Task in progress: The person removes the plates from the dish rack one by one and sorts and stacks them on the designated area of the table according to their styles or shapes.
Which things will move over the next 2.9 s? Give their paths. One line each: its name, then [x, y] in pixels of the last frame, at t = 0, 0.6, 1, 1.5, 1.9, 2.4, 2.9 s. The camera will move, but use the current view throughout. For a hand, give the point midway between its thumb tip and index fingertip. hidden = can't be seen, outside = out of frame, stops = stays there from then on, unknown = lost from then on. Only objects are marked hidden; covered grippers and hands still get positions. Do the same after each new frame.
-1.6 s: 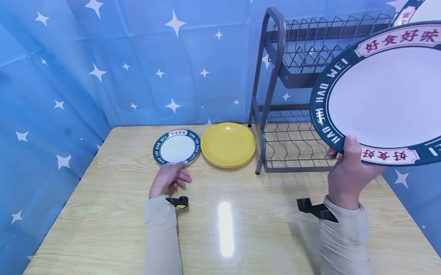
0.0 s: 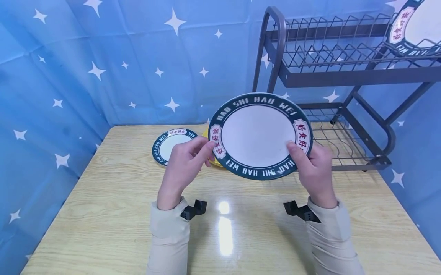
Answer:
white plate with dark green lettered rim: [260, 136] [251, 153] [250, 156] [244, 157] [235, 157] [210, 142] [197, 136]
left hand: [220, 147] [217, 156] [218, 161] [212, 159] [206, 154] [185, 143] [176, 140]
right hand: [294, 143] [287, 139] [286, 141] [279, 143] [283, 140] [305, 134] [369, 130]

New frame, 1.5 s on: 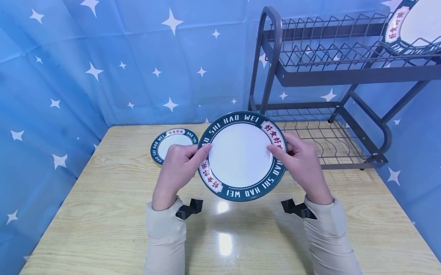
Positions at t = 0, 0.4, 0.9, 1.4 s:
white plate with dark green lettered rim: [242, 156] [233, 156] [208, 142] [195, 135]
left hand: [210, 158] [204, 154] [184, 143] [174, 140]
right hand: [276, 142] [281, 139] [302, 133] [365, 128]

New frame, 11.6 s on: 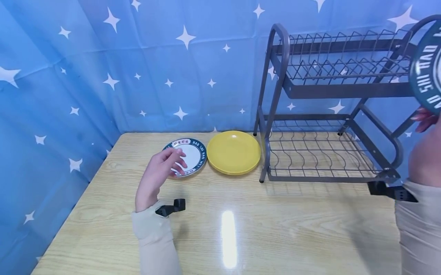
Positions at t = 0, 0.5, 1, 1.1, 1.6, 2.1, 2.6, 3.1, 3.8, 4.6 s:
white plate with dark green lettered rim: [433, 67] [413, 85] [392, 106] [387, 105] [356, 108] [302, 117] [267, 134] [255, 149] [247, 152] [226, 142]
left hand: [188, 154] [198, 156] [201, 154] [200, 154] [205, 153] [213, 156] [219, 161] [217, 165] [213, 167] [201, 154]

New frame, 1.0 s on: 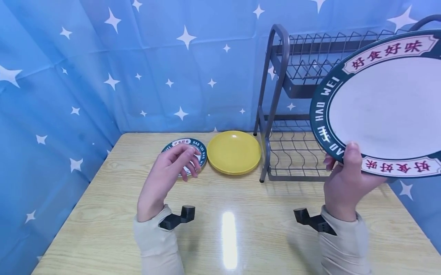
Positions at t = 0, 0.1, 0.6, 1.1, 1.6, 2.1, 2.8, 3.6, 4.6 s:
white plate with dark green lettered rim: [391, 105] [387, 105] [356, 107] [302, 117] [267, 134] [255, 149] [247, 151] [226, 142] [196, 133]
left hand: [201, 154] [201, 154] [206, 153] [213, 155] [219, 160] [217, 164] [213, 166] [201, 154] [175, 149]
right hand: [376, 140] [374, 139] [344, 141] [311, 143] [291, 153] [283, 159] [276, 158] [266, 142] [233, 135]

